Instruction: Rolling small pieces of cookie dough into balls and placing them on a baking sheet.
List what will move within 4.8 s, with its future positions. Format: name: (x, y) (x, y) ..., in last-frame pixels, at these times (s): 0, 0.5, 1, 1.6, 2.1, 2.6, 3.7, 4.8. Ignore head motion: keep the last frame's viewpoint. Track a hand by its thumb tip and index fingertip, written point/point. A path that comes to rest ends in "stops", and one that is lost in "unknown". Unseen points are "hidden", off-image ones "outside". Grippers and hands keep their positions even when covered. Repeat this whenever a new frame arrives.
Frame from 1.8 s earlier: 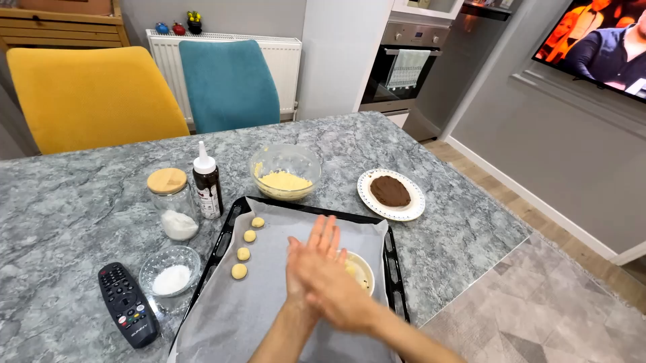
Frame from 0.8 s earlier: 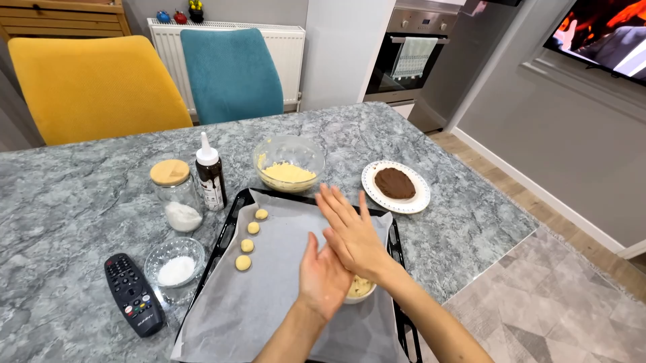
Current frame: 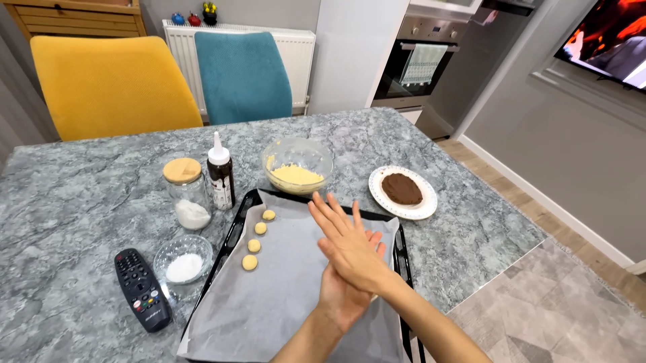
left hand: (337, 244)/(367, 230) (306, 232)/(345, 215) (307, 234)/(340, 208) (334, 255)/(374, 241) (324, 244)/(359, 224) (316, 234)/(352, 216) (324, 239)/(363, 219) (328, 241)/(369, 227)
right hand: (317, 242)/(311, 205) (328, 247)/(321, 209) (312, 278)/(305, 235) (303, 266)/(295, 225) (313, 253)/(306, 214) (323, 250)/(316, 209) (316, 281)/(311, 237) (339, 257)/(329, 218)

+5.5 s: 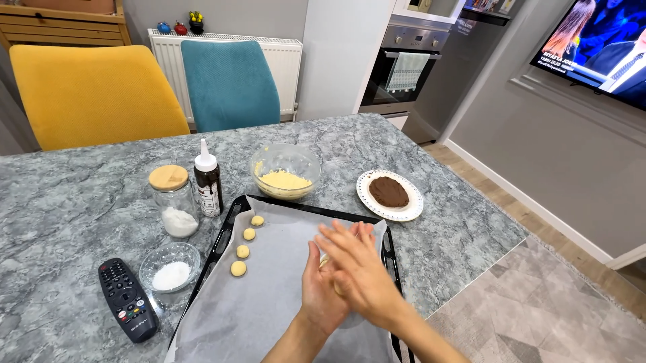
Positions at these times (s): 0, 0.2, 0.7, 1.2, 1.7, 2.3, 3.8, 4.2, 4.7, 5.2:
small yellow dough ball: (339, 288) (340, 289) (341, 289) (342, 289) (311, 287) (209, 301) (228, 285) stops
small yellow dough ball: hidden hidden hidden hidden hidden hidden (347, 278) (340, 278) (316, 274) (327, 274)
left hand: (309, 240)/(357, 225) (317, 247)/(367, 233) (309, 242)/(346, 224) (319, 242)/(360, 230) (283, 234)/(328, 216) (83, 230)/(131, 196) (336, 262)/(341, 256) (337, 256)/(351, 257) (304, 245)/(315, 260) (319, 255)/(337, 253)
right hand: (333, 274)/(319, 237) (308, 265)/(300, 229) (314, 271)/(306, 230) (367, 235)/(344, 206) (321, 293)/(314, 272) (221, 299)/(225, 292) (354, 285)/(350, 280) (348, 276)/(345, 267) (345, 298)/(345, 288) (347, 279)/(343, 272)

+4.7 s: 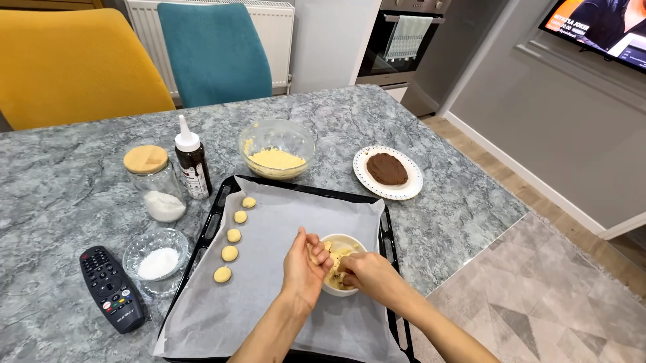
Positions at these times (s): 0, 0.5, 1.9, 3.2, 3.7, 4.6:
left hand: (301, 229)/(312, 244) (317, 239)/(335, 236) (307, 229)/(313, 259) (302, 231)/(329, 213) (289, 230)/(336, 213) (294, 230)/(335, 216)
right hand: (344, 282)/(344, 272) (346, 263)/(342, 256) (380, 246)/(372, 212) (305, 267)/(299, 231) (297, 280)/(287, 246) (324, 251)/(314, 221)

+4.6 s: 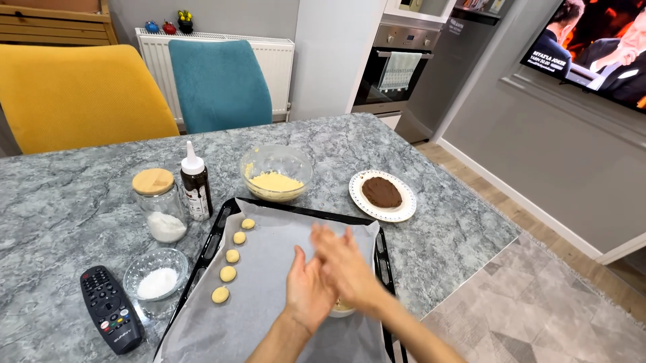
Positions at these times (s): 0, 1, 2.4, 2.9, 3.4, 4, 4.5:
left hand: (295, 246)/(334, 233) (305, 247)/(347, 238) (308, 247)/(347, 239) (297, 244)/(338, 231) (293, 237)/(335, 219) (304, 246)/(348, 229) (291, 233)/(341, 218)
right hand: (324, 267)/(314, 237) (334, 236)/(312, 205) (326, 241)/(318, 200) (308, 257)/(304, 215) (295, 290)/(287, 246) (290, 286)/(279, 242) (344, 273)/(341, 246)

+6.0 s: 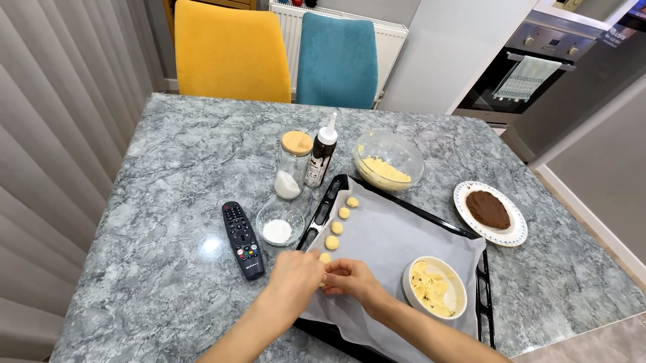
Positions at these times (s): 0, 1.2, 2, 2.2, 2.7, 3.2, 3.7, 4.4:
small yellow dough ball: (323, 283) (323, 271) (313, 274) stops
lump of yellow cookie dough: hidden hidden hidden hidden hidden (435, 282) (435, 275) (458, 279)
left hand: (314, 277)/(312, 278) (340, 338)/(309, 290) (332, 343)/(311, 296) (344, 339)/(323, 295) (417, 293)/(417, 276) (408, 272)/(415, 263) (428, 275)/(421, 268) (443, 260)/(460, 261)
right hand: (324, 275)/(322, 274) (328, 266)/(325, 261) (422, 254)/(417, 247) (458, 278)/(450, 266) (432, 285)/(431, 275) (427, 291)/(428, 271) (437, 280)/(434, 272) (469, 288)/(469, 269)

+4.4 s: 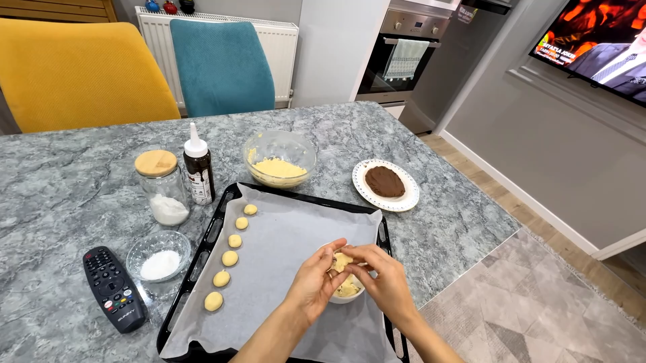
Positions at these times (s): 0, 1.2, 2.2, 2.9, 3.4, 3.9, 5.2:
left hand: (326, 248)/(344, 243) (311, 238)/(334, 228) (296, 239)/(300, 267) (309, 250)/(334, 230) (317, 247)/(350, 232) (314, 246)/(346, 233) (306, 245)/(340, 235)
right hand: (349, 268)/(344, 250) (356, 259)/(353, 246) (345, 279)/(342, 276) (282, 283)/(277, 241) (305, 250)/(301, 215) (306, 247)/(298, 213) (308, 258)/(300, 219)

